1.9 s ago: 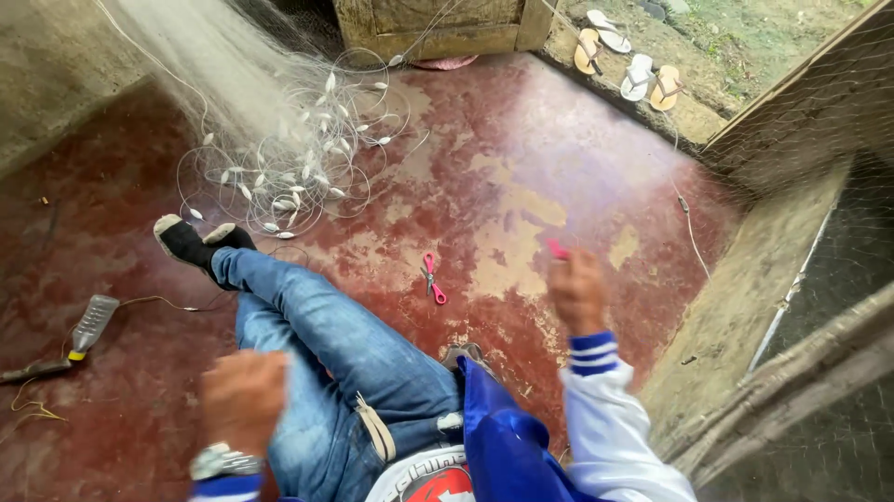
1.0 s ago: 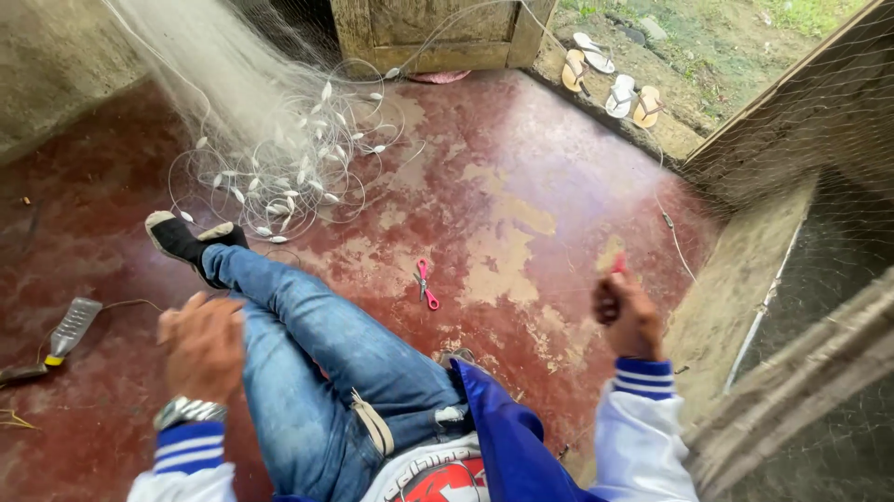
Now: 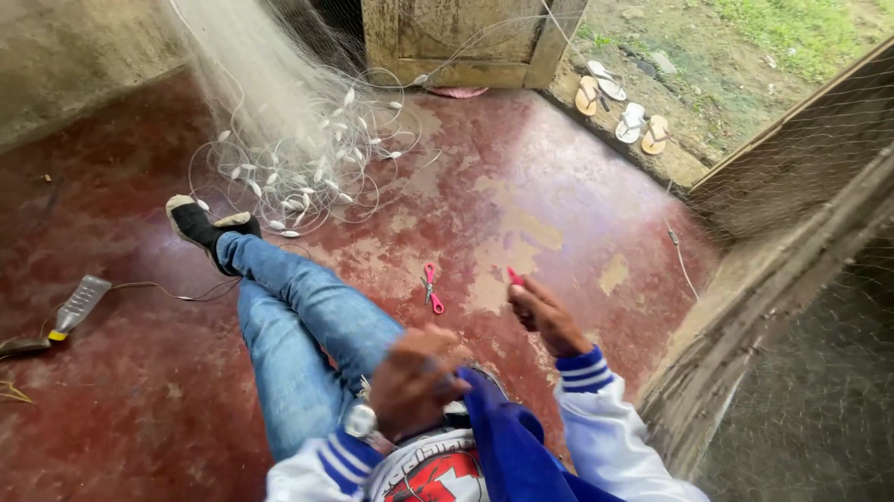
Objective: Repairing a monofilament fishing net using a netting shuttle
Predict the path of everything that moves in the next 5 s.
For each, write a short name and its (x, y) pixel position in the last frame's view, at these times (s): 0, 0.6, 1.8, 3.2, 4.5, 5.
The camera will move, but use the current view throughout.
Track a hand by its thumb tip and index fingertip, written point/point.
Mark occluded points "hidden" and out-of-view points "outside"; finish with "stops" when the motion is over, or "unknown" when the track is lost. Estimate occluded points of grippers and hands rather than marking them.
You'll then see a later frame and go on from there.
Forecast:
pink netting shuttle: (517, 280) (637, 280) (354, 377) (339, 371) (383, 368) (397, 368)
left hand: (468, 386)/(466, 356) (201, 360)/(188, 366) (334, 363)/(348, 352) (325, 361)/(329, 358) (383, 370)/(386, 374) (395, 373)/(395, 374)
right hand: (515, 291)/(516, 300) (634, 283)/(638, 283) (399, 392)/(391, 387) (380, 412)/(376, 408) (406, 358)/(404, 358) (408, 352)/(412, 358)

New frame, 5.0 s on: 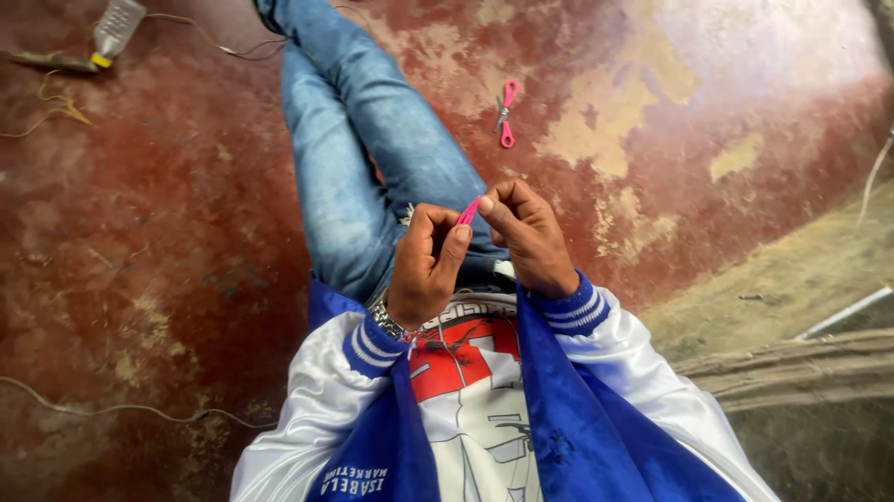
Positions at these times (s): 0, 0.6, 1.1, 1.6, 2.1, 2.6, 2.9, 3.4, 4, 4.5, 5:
pink netting shuttle: (465, 219) (431, 199) (433, 207) (432, 199) (419, 202) (437, 196) (461, 212) (400, 202) (457, 210) (413, 194) (418, 197)
left hand: (462, 225)/(461, 225) (427, 207)/(424, 201) (428, 217)/(430, 214) (424, 205)/(426, 199) (412, 211)/(420, 205) (430, 202)/(429, 196) (450, 213)/(457, 220) (384, 189)/(394, 184) (444, 211)/(458, 212) (404, 195)/(415, 192) (408, 193)/(412, 189)
right hand: (482, 200)/(484, 209) (460, 220)/(465, 215) (461, 219)/(456, 219) (459, 213)/(467, 209) (448, 217)/(444, 220) (461, 211)/(465, 208) (472, 198)/(480, 199) (423, 263)/(428, 264) (471, 200)/(478, 197) (444, 231)/(445, 222) (449, 222)/(457, 222)

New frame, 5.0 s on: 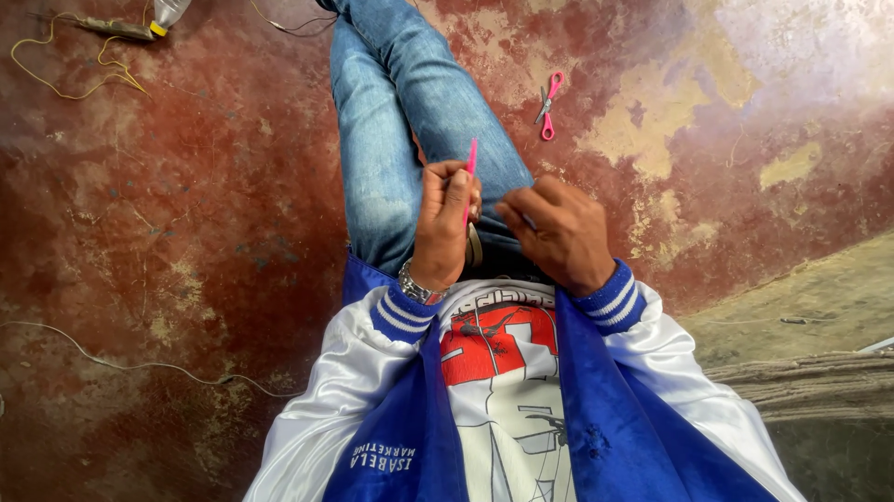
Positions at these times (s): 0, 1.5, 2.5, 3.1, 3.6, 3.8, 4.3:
pink netting shuttle: (469, 179) (482, 179) (510, 193) (449, 181) (507, 192) (480, 176) (462, 186)
left hand: (460, 173)/(464, 170) (473, 188)/(483, 183) (510, 203)/(505, 201) (439, 164)/(445, 156) (502, 196)/(505, 202) (470, 182)/(481, 186) (454, 172)/(455, 167)
right hand: (500, 205)/(507, 206) (522, 175)/(543, 184) (522, 177)/(524, 184) (482, 229)/(494, 232) (521, 174)/(532, 177) (513, 182)/(513, 182) (492, 207)/(499, 204)

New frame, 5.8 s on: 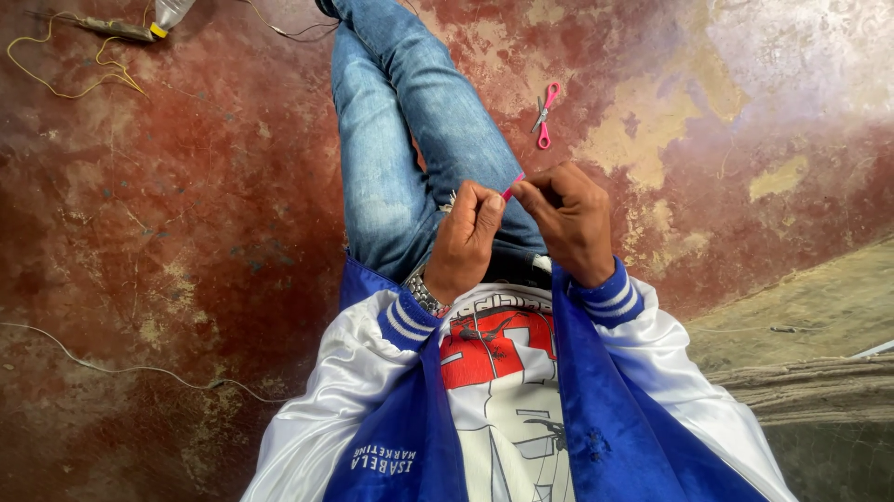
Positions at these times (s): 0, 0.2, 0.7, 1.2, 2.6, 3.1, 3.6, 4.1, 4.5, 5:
pink netting shuttle: (507, 195) (495, 189) (454, 187) (503, 195) (454, 184) (494, 186) (473, 176) (473, 176) (507, 196) (444, 184)
left hand: (494, 198)/(497, 208) (489, 195)/(493, 199) (445, 173)/(451, 170) (501, 202)/(502, 203) (442, 174)/(450, 168) (484, 189)/(491, 191) (465, 180)/(475, 180) (464, 178)/(469, 175) (499, 196)/(499, 211) (430, 169)/(441, 168)
right hand: (516, 184)/(525, 187) (515, 180)/(512, 189) (490, 218)/(502, 223) (522, 173)/(525, 180) (476, 233)/(477, 230) (503, 192)/(513, 191) (501, 196)/(500, 198) (493, 213)/(504, 212) (514, 178)/(530, 181) (475, 236)/(484, 238)

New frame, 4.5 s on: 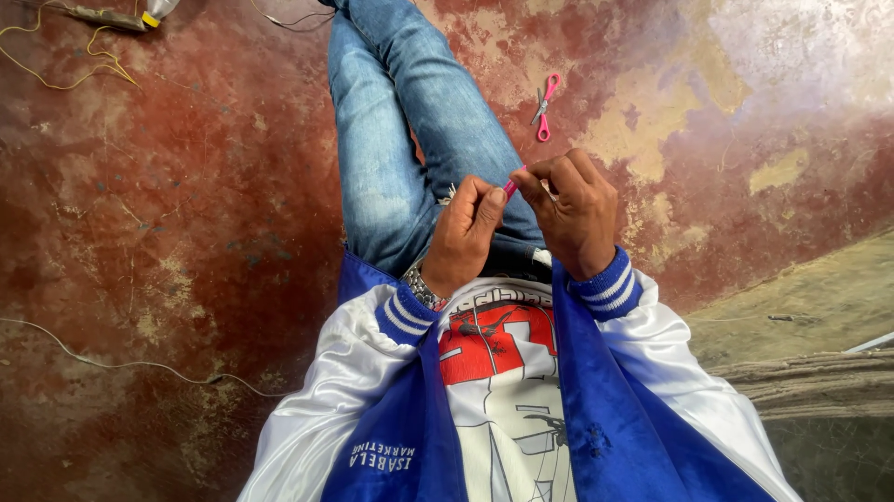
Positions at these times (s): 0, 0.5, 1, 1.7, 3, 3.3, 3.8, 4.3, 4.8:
pink netting shuttle: (507, 191) (443, 178) (480, 169) (453, 173) (479, 172) (506, 188) (437, 176) (499, 183) (444, 172)
left hand: (499, 191)/(500, 206) (430, 164)/(440, 162) (467, 172)/(477, 175) (442, 167)/(454, 162) (468, 175)/(477, 173) (503, 196)/(503, 199) (418, 161)/(433, 157) (487, 185)/(494, 196) (429, 160)/(439, 153)
right hand: (515, 173)/(531, 176) (475, 231)/(484, 234) (497, 200)/(509, 204) (491, 207)/(494, 209) (501, 189)/(511, 186) (519, 170)/(521, 175) (465, 248)/(471, 248) (506, 178)/(518, 179) (479, 223)/(482, 220)

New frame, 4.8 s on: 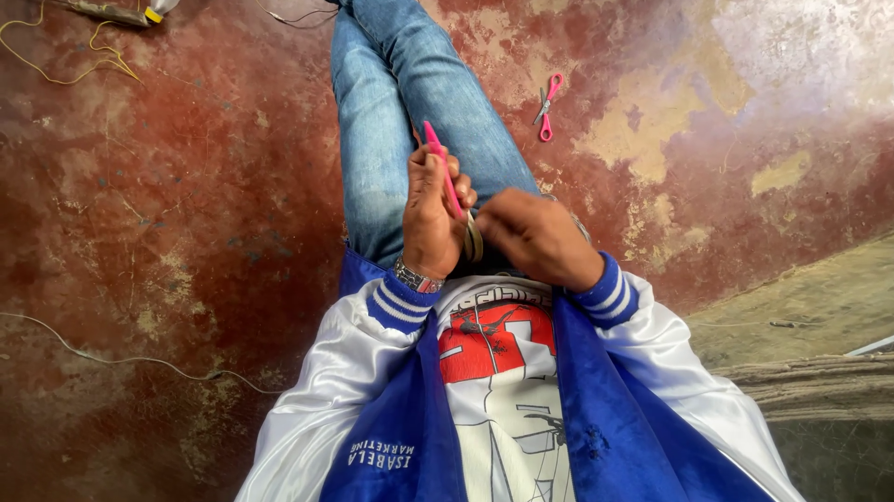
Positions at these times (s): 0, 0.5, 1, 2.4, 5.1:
pink netting shuttle: (444, 172) (484, 175) (475, 168) (452, 168) (574, 99)
left hand: (429, 160)/(439, 152) (471, 175)/(482, 177) (466, 172)/(475, 179) (440, 160)/(448, 155) (590, 238)/(594, 233)
right hand: (479, 223)/(482, 220) (500, 185)/(514, 186) (509, 172)/(507, 179) (478, 194)/(473, 176) (583, 165)/(568, 153)

